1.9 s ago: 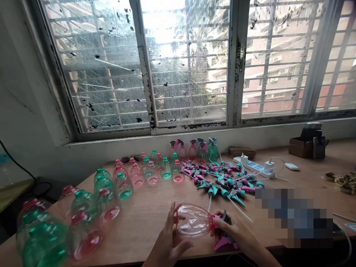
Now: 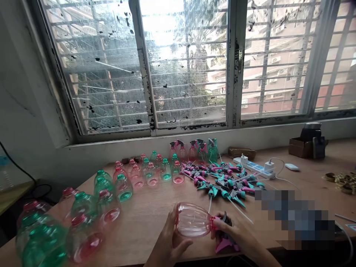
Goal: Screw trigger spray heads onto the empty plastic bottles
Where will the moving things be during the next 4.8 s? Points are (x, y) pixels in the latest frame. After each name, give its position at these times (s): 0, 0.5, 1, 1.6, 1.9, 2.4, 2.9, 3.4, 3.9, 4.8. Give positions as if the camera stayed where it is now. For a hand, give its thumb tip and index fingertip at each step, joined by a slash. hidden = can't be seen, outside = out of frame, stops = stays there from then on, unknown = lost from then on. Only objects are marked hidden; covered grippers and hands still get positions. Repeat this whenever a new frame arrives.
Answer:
pink and grey trigger spray head: (224, 229) (224, 229) (225, 229) (224, 229) (225, 228) (224, 227) (224, 228) (224, 229) (225, 230) (219, 224)
left hand: (188, 238)/(178, 205) (188, 238)/(179, 205) (183, 230)/(179, 205) (183, 233)/(182, 213) (179, 226)/(181, 214) (180, 224)/(181, 214) (181, 227)/(182, 211) (182, 229)/(182, 213) (186, 236)/(179, 206) (186, 239)/(176, 207)
right hand: (214, 220)/(214, 228) (214, 220)/(214, 228) (214, 221)/(214, 231) (215, 217)/(214, 230) (216, 215)/(214, 227) (216, 214)/(214, 227) (215, 217)/(215, 230) (215, 218)/(216, 230) (215, 217)/(216, 230) (218, 208)/(213, 218)

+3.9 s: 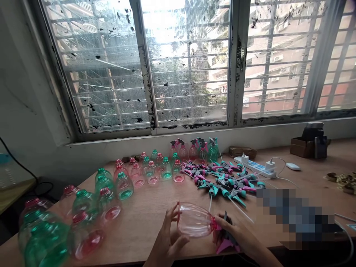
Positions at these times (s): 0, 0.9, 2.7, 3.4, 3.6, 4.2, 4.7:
pink plastic bottle: (195, 220) (187, 220) (228, 151) (229, 155) stops
pink and grey trigger spray head: (225, 228) (219, 222) (231, 142) (230, 145) stops
pink plastic bottle: (178, 173) (178, 173) (178, 173) (178, 173) (179, 177) (182, 190) (175, 211)
pink and grey trigger spray head: hidden hidden hidden hidden hidden (199, 176) (209, 160)
left hand: (186, 234)/(179, 205) (186, 237)/(176, 206) (184, 240)/(181, 217) (186, 203)/(183, 181) (186, 169)/(183, 159) (186, 187)/(181, 175) (184, 216)/(171, 196)
right hand: (215, 215)/(216, 228) (218, 207)/(213, 217) (230, 138)/(231, 139) (228, 146)/(233, 138) (218, 167)/(209, 165) (196, 179)/(197, 174) (213, 168)/(210, 164)

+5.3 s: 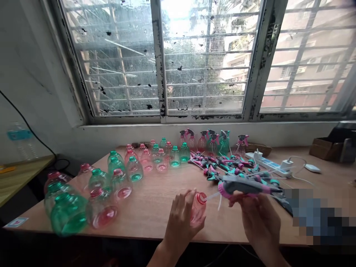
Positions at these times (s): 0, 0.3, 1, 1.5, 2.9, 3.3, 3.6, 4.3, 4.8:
pink plastic bottle: (197, 209) (200, 210) (200, 207) (197, 201) (200, 203) (203, 203) (201, 204) stops
pink and grey trigger spray head: (240, 188) (227, 206) (228, 220) (229, 211) (232, 219) (235, 217) (234, 218) stops
left hand: (200, 213)/(197, 191) (203, 213)/(204, 195) (201, 214)/(199, 194) (201, 211)/(194, 191) (195, 207)/(187, 185) (199, 220)/(186, 185) (201, 218)/(187, 185) (201, 217)/(188, 186) (200, 216)/(185, 184)
right hand: (246, 200)/(242, 198) (225, 211)/(223, 209) (217, 223)/(215, 205) (217, 213)/(216, 201) (221, 213)/(221, 211) (225, 209)/(224, 210) (223, 211)/(223, 211) (221, 211)/(222, 210) (220, 213)/(221, 214)

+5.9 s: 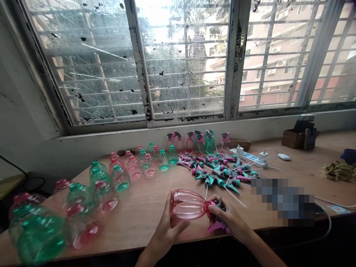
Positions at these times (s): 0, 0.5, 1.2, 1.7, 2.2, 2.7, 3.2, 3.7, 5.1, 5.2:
left hand: (186, 219)/(173, 190) (186, 221)/(172, 190) (187, 219)/(175, 190) (186, 220)/(172, 190) (186, 218)/(174, 189) (185, 220)/(173, 189) (185, 221)/(175, 189) (182, 212)/(176, 189) (184, 217)/(176, 189) (181, 211)/(176, 190)

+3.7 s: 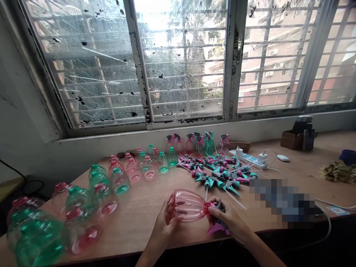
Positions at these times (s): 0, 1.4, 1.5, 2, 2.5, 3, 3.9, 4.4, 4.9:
left hand: (182, 215)/(176, 192) (184, 220)/(176, 192) (181, 214)/(176, 192) (184, 217)/(183, 201) (182, 215)/(173, 192) (187, 220)/(179, 196) (186, 218)/(176, 193) (187, 219)/(178, 196) (187, 222)/(176, 194)

